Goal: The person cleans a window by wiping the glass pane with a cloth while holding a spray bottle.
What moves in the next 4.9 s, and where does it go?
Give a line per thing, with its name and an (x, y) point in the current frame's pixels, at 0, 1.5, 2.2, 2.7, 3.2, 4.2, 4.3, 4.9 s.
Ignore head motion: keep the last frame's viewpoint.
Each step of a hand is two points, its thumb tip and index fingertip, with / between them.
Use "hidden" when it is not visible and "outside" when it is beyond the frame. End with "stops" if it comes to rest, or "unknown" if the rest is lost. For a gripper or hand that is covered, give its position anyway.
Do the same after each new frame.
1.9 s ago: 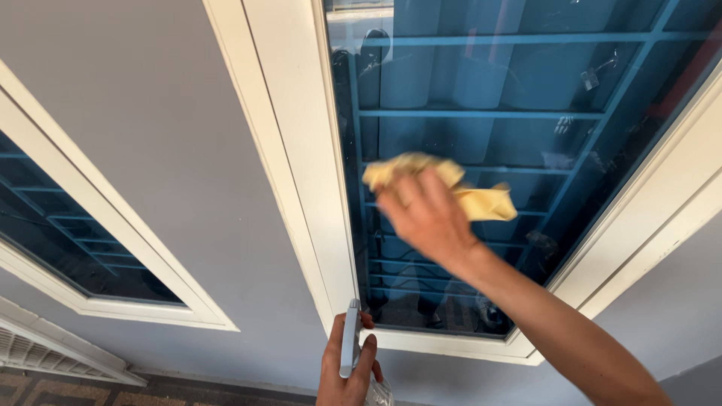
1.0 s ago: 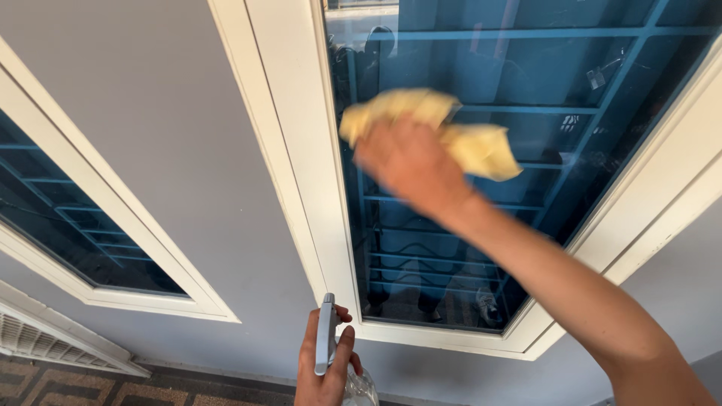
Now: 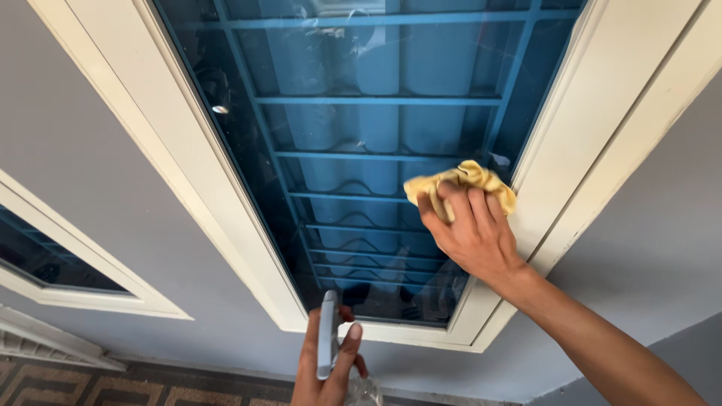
yellow cloth: (460, 186) (273, 154) (502, 130) (485, 109) (255, 123) (281, 42) (229, 58) (511, 49)
clear spray bottle with grey trigger: (345, 363) (179, 330) (311, 320) (297, 333) (205, 338) (127, 316) (130, 316) (229, 302)
left hand: (358, 317)/(348, 310) (180, 271)/(199, 267) (324, 269)/(330, 262) (304, 278)/(315, 272) (208, 282)/(228, 279) (111, 224)/(166, 231) (117, 226)/(169, 233) (226, 219)/(259, 218)
right hand: (435, 200)/(428, 188) (243, 165)/(225, 149) (482, 150)/(499, 131) (463, 104)/(482, 98) (219, 115)/(215, 100) (261, 53)/(261, 20) (203, 58)/(193, 29) (504, 71)/(519, 29)

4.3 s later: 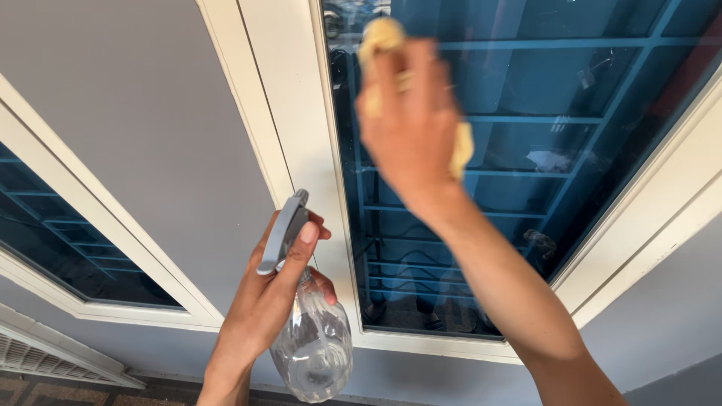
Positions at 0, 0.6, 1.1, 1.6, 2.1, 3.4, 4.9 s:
yellow cloth: (400, 79) (674, 78) (610, 195) (404, 159) (429, 193) (380, 231) (385, 252)
clear spray bottle with grey trigger: (305, 307) (385, 299) (444, 320) (334, 325) (313, 314) (334, 341) (341, 337)
left hand: (310, 222)/(323, 233) (396, 220)/(396, 223) (459, 258)/(451, 259) (335, 264)/(340, 272) (328, 259)/(335, 267) (339, 289)/(342, 292) (343, 299)/(345, 298)
right hand: (372, 79)/(381, 54) (657, 96)/(690, 61) (591, 199)/(609, 188) (388, 171)/(398, 158) (415, 194)/(416, 190) (363, 233)/(373, 231) (368, 256)/(379, 252)

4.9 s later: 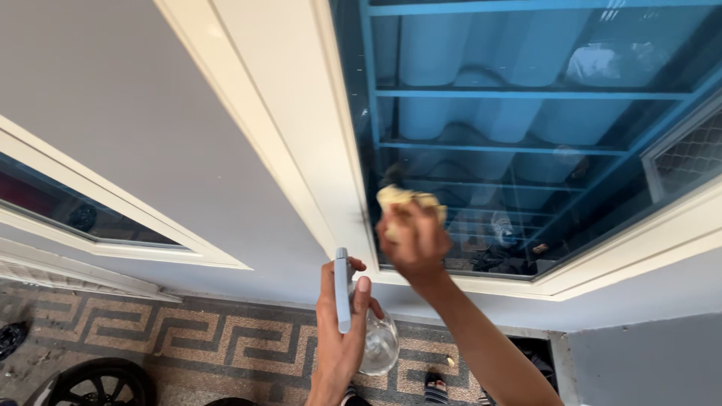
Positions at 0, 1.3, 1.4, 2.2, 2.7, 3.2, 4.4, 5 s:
yellow cloth: (408, 206) (547, 225) (507, 226) (497, 233) (566, 246) (444, 249) (537, 262) (406, 266)
clear spray bottle with grey trigger: (365, 319) (465, 341) (438, 345) (432, 352) (502, 344) (400, 346) (454, 332) (395, 344)
left hand: (363, 275)/(364, 269) (475, 295)/(464, 288) (446, 298)/(438, 292) (442, 310)/(432, 302) (511, 309)/(499, 299) (403, 313)/(398, 307) (461, 307)/(455, 297) (397, 315)/(393, 305)
right hand: (388, 213)/(401, 208) (528, 221)/(549, 221) (492, 224)/(510, 223) (469, 237)/(478, 238) (544, 244)/(562, 244) (422, 251)/(442, 245) (523, 261)/(541, 261) (391, 272)/(399, 263)

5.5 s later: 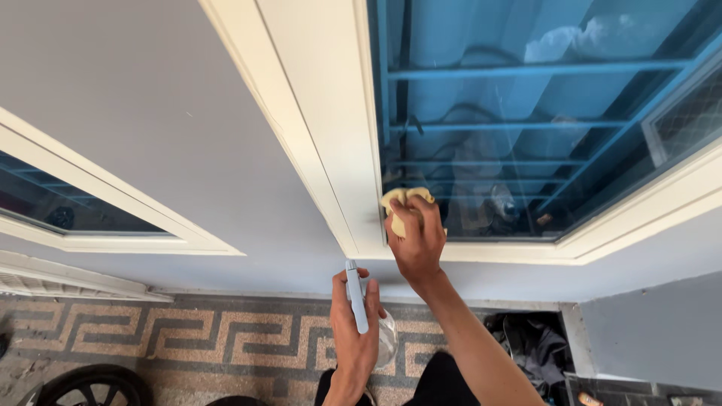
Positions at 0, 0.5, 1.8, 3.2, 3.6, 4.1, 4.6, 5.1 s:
yellow cloth: (408, 205) (466, 198) (663, 162) (704, 161) (712, 148) (533, 166) (449, 189) (455, 166)
clear spray bottle with grey trigger: (372, 321) (409, 318) (610, 309) (576, 329) (529, 322) (441, 309) (392, 307) (381, 314)
left hand: (374, 282)/(367, 277) (410, 273)/(401, 269) (622, 253)/(600, 244) (581, 264)/(559, 258) (535, 260)/(521, 258) (444, 249)/(437, 244) (394, 244)/(392, 239) (372, 246)/(377, 242)
right hand: (391, 213)/(395, 204) (451, 214)/(462, 206) (636, 184)/(660, 174) (641, 163)/(643, 150) (655, 151)/(681, 146) (487, 171)/(487, 163) (417, 206)/(392, 194) (407, 188)/(382, 180)

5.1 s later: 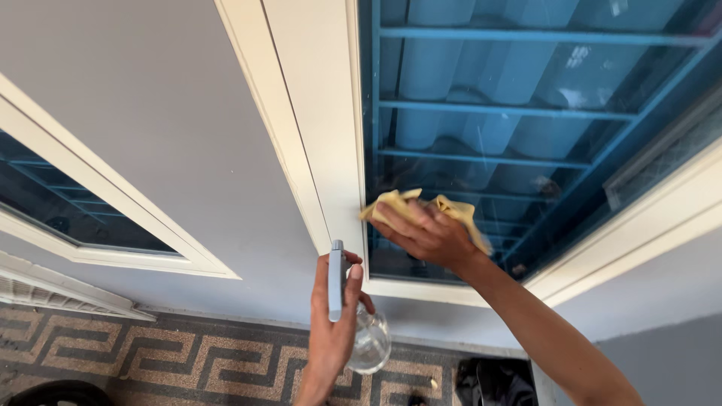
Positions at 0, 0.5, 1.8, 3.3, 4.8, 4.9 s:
yellow cloth: (426, 212) (451, 212) (577, 200) (659, 172) (435, 199) (433, 210)
clear spray bottle with grey trigger: (358, 316) (417, 332) (535, 301) (527, 319) (386, 320) (387, 319)
left hand: (356, 265)/(360, 263) (407, 278)/(407, 281) (544, 250)/(531, 250) (537, 263)/(521, 265) (393, 274)/(383, 267) (392, 276)/(382, 268)
right hand: (389, 225)/(370, 216) (425, 242)/(405, 235) (532, 212)/(538, 201) (610, 190)/(625, 168) (396, 214)/(383, 201) (390, 228)/(376, 213)

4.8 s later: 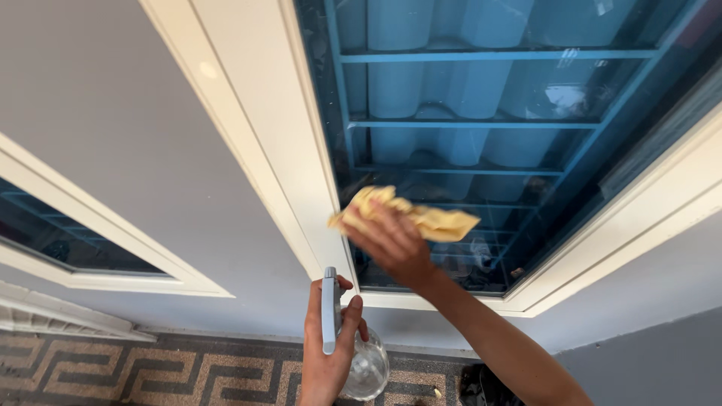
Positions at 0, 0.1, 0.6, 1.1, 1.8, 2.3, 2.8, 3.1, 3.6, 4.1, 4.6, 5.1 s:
yellow cloth: (404, 214) (403, 224) (530, 203) (549, 205) (547, 189) (549, 199) (498, 224) (402, 195) (506, 180) (631, 180) (630, 196) (632, 190)
clear spray bottle with grey trigger: (353, 343) (355, 342) (417, 341) (467, 326) (537, 264) (550, 285) (604, 317) (611, 354) (720, 362) outside outside outside
left hand: (359, 295)/(351, 287) (359, 297)/(350, 288) (415, 297)/(404, 285) (469, 285)/(460, 267) (580, 231)/(539, 211) (542, 253)/(539, 212) (492, 234)/(491, 212) (425, 214)/(403, 186) (531, 198)/(508, 176) (646, 204)/(662, 183) (641, 213)/(635, 212) (645, 215)/(636, 217)
right hand: (365, 230)/(351, 218) (362, 244)/(345, 231) (513, 216)/(501, 210) (527, 219)/(556, 215) (497, 288)/(512, 235) (536, 297)/(540, 281) (586, 315)/(590, 265) (604, 341)/(626, 305) (700, 338)/(692, 309) outside outside outside/(719, 281)

